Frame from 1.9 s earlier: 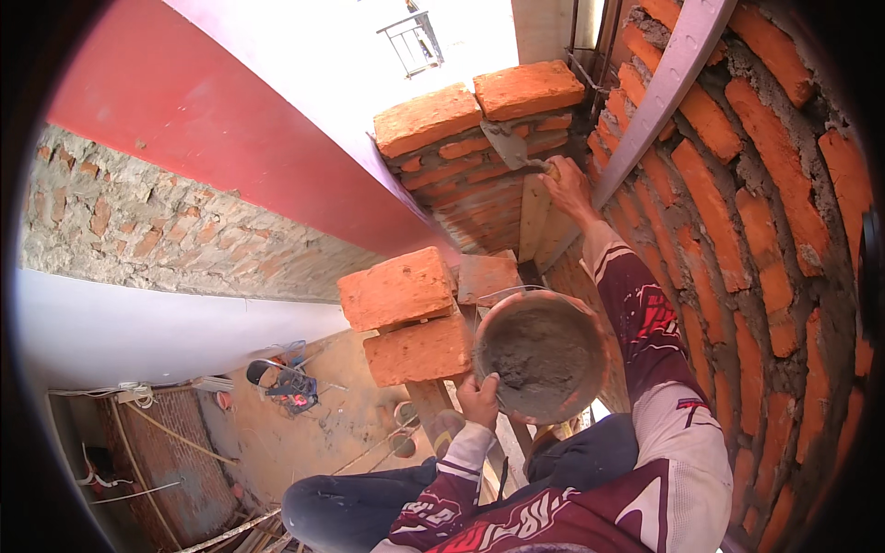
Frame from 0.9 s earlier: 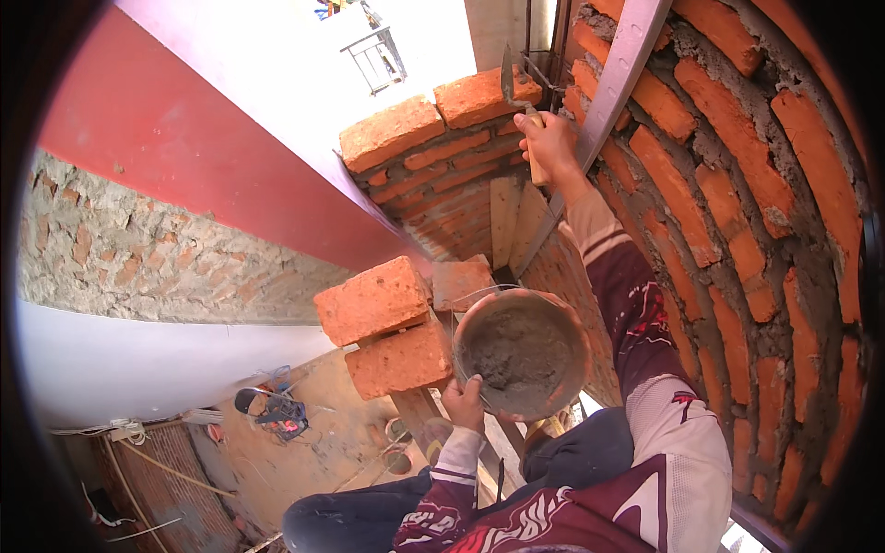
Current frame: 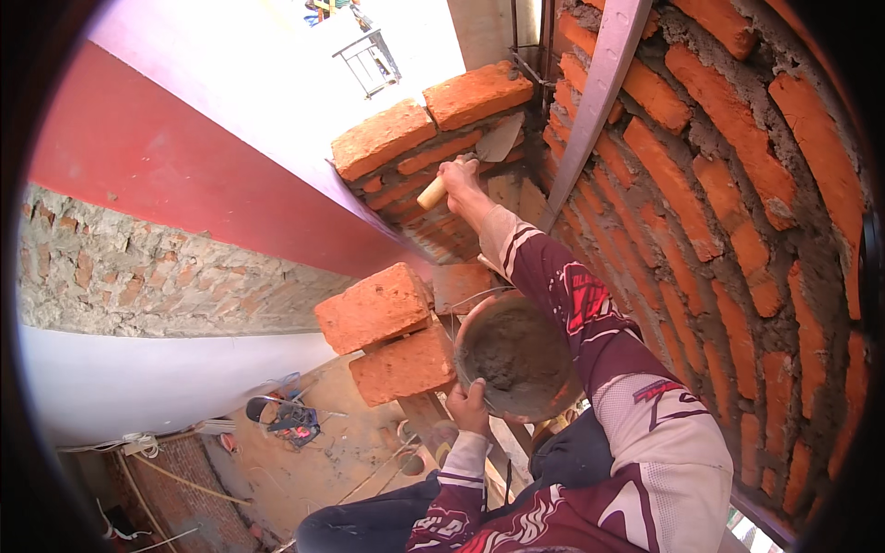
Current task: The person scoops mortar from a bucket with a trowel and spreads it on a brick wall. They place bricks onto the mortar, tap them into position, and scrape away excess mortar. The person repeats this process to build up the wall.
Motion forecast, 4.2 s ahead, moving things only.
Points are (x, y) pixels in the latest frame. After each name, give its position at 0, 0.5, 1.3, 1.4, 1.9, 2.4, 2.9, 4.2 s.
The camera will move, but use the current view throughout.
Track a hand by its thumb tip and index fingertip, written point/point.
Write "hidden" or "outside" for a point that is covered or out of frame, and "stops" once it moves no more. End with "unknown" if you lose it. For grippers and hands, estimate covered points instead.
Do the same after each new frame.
metal trowel with wooden handle: (481, 153) (426, 175) (448, 128) (460, 127) (467, 156) (465, 157) (500, 228) (542, 368)
left hand: (478, 378)/(478, 377) (478, 379)/(478, 380) (483, 375)/(478, 392) (485, 375)/(479, 392) (484, 375)/(477, 391) (482, 376)/(477, 390) (485, 368)/(483, 366) (491, 361)/(492, 341)
right hand: (439, 161)/(456, 156) (387, 195)/(402, 186) (420, 161)/(440, 153) (435, 166)/(455, 157) (447, 198)/(465, 191) (444, 195)/(461, 190) (536, 265)/(531, 242) (563, 386)/(566, 370)

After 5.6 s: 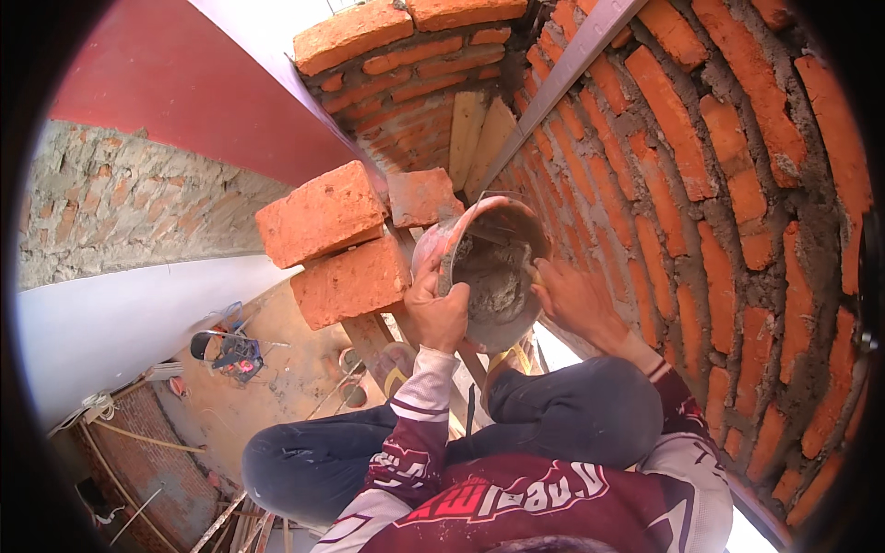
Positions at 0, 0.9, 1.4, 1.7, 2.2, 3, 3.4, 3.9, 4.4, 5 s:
metal trowel with wooden handle: (517, 263) (507, 302) (504, 317) (518, 300) (504, 315) (501, 319) (519, 312) (573, 224) (374, 9) outside
left hand: (457, 285)/(460, 265) (451, 278)/(455, 263) (458, 277)/(461, 270) (455, 280)/(458, 276) (456, 277)/(459, 269) (455, 274)/(449, 246) (451, 273)/(441, 236) (457, 273)/(460, 256) (461, 276)/(461, 258) (461, 285)/(462, 263)
right hand: (533, 291)/(540, 276) (536, 319)/(538, 305) (521, 333)/(530, 333) (551, 314)/(548, 297) (524, 334)/(534, 334) (520, 335)/(534, 337) (548, 327)/(563, 334) (616, 246)/(640, 266) (407, 2)/(444, 15) outside

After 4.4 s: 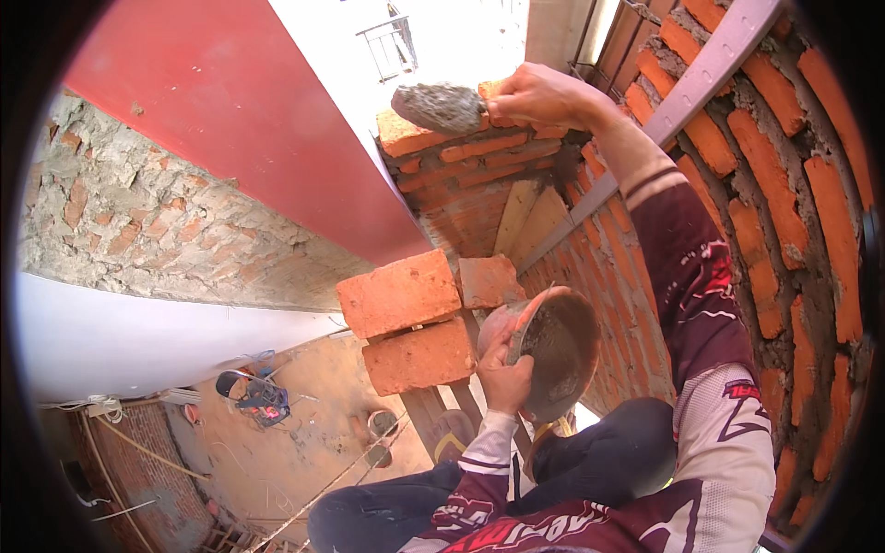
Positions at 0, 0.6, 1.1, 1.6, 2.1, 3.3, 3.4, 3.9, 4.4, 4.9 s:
metal trowel with wooden handle: (465, 108) (423, 73) (394, 78) (457, 72) (427, 112) (455, 168) (451, 178) (441, 151) (597, 258) (605, 287)
round pinkish mortar bucket: (545, 353) (545, 355) (543, 354) (542, 353) (543, 353) (545, 353) (545, 353) (545, 354) (546, 351) (546, 289)
left hand: (523, 356)/(523, 340) (523, 364)/(524, 344) (521, 359)/(521, 338) (521, 358)/(521, 350) (524, 358)/(526, 347) (521, 358)/(522, 347) (521, 358)/(523, 347) (520, 357)/(521, 347) (523, 356)/(525, 349) (506, 289)/(511, 273)
right hand: (494, 105)/(524, 121) (453, 74)/(451, 73) (423, 70)/(425, 70) (478, 86)/(491, 84) (418, 128)/(446, 130) (482, 192)/(491, 180) (478, 194)/(486, 184) (472, 147)/(478, 160) (651, 263)/(634, 275) (624, 338)/(632, 319)

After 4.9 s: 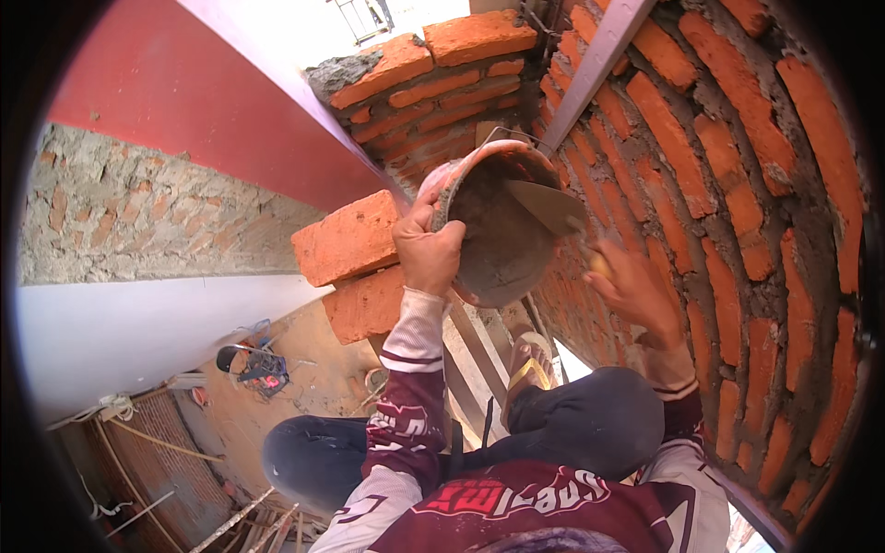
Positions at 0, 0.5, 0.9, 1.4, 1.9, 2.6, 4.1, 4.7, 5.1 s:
metal trowel with wooden handle: (564, 220) (495, 228) (485, 257) (528, 199) (488, 251) (492, 259) (531, 186) (416, 30) (466, 24)
round pinkish mortar bucket: (495, 223) (479, 210) (478, 211) (475, 209) (475, 206) (479, 207) (467, 186) (474, 192) (475, 194)
left hand: (450, 225)/(456, 209) (431, 211)/(438, 198) (435, 213)/(440, 191) (434, 210)/(440, 191) (423, 215)/(429, 200) (444, 212)/(444, 186) (430, 199)/(424, 171) (440, 212)/(439, 195) (440, 209)/(438, 193)
right hand: (589, 276)/(597, 255) (528, 234)/(532, 232) (503, 267)/(515, 272) (543, 232)/(555, 222) (506, 266)/(519, 267) (505, 262)/(522, 271) (568, 197)/(599, 219) (448, 30)/(471, 37) (503, 71)/(508, 52)

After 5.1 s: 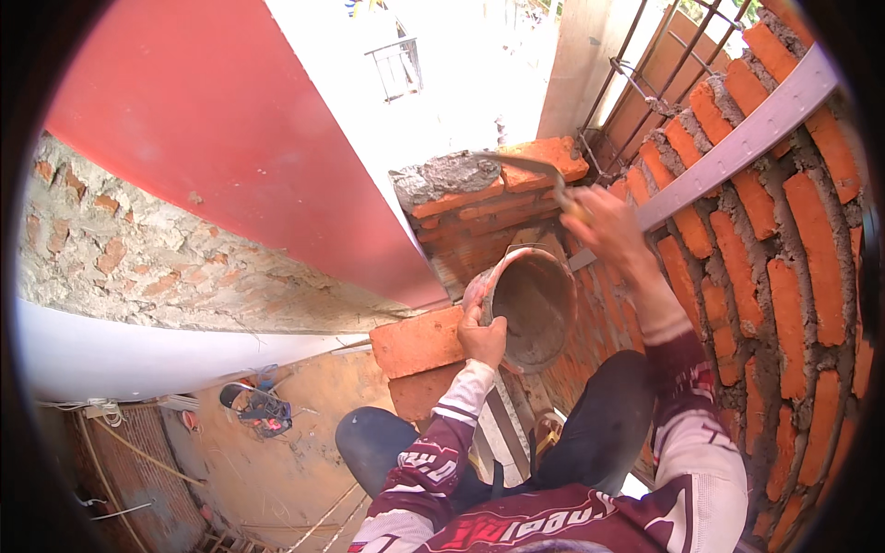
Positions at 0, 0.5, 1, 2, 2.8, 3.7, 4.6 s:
metal trowel with wooden handle: (546, 171) (550, 305) (536, 367) (535, 352) (558, 349) (527, 350) (543, 143)
round pinkish mortar bucket: (526, 308) (527, 311) (535, 317) (530, 328) (530, 325) (526, 313) (520, 303)
left hand: (497, 319)/(494, 303) (497, 311)/(498, 286) (503, 315)/(506, 288) (493, 322)/(501, 302) (494, 317)/(502, 295) (486, 308)/(487, 279) (483, 305)/(478, 277)
right hand: (571, 223)/(576, 204) (563, 324)/(567, 322) (543, 368)/(551, 382) (550, 371)/(556, 366) (568, 368)/(572, 357) (545, 367)/(552, 379) (570, 157)/(570, 153)

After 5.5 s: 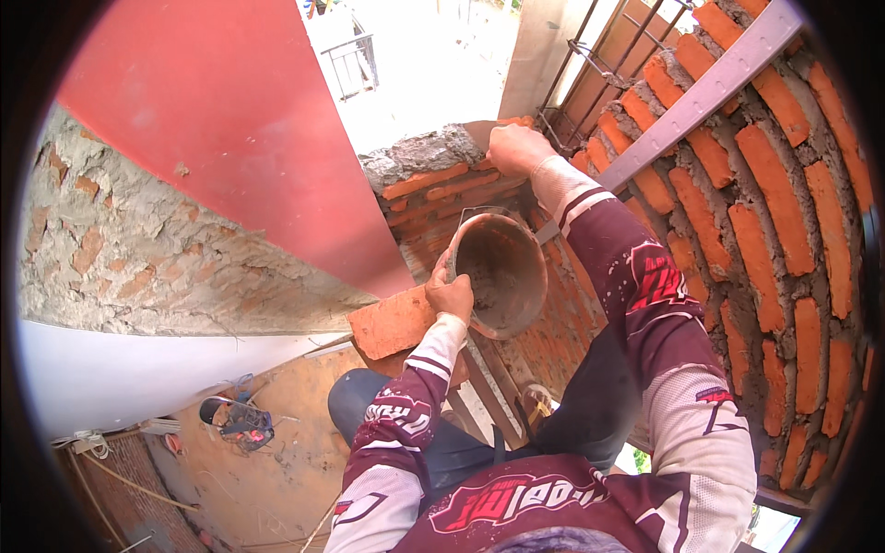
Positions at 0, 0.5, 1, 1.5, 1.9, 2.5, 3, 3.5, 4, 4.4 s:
metal trowel with wooden handle: (484, 134) (456, 143) (450, 151) (416, 163) (505, 140) (495, 113) (423, 124) (467, 177) (435, 187) (526, 167)
round pinkish mortar bucket: (494, 274) (495, 273) (497, 274) (495, 281) (495, 275) (498, 272) (496, 275) (515, 303) (529, 365) (523, 346)
left hand: (459, 277)/(453, 254) (462, 276)/(457, 253) (464, 277)/(460, 255) (462, 278)/(455, 254) (462, 277)/(456, 252) (464, 276)/(457, 253) (465, 276)/(459, 255) (501, 315)/(505, 306) (515, 355)/(525, 345) (502, 343)/(509, 328)
right hand: (499, 160)/(499, 155) (469, 153)/(486, 159) (459, 150)/(462, 169) (431, 181)/(441, 177) (522, 155)/(522, 154) (505, 126)/(507, 126) (453, 151)/(458, 148) (500, 205)/(496, 189) (462, 217)/(464, 202) (530, 196)/(530, 198)

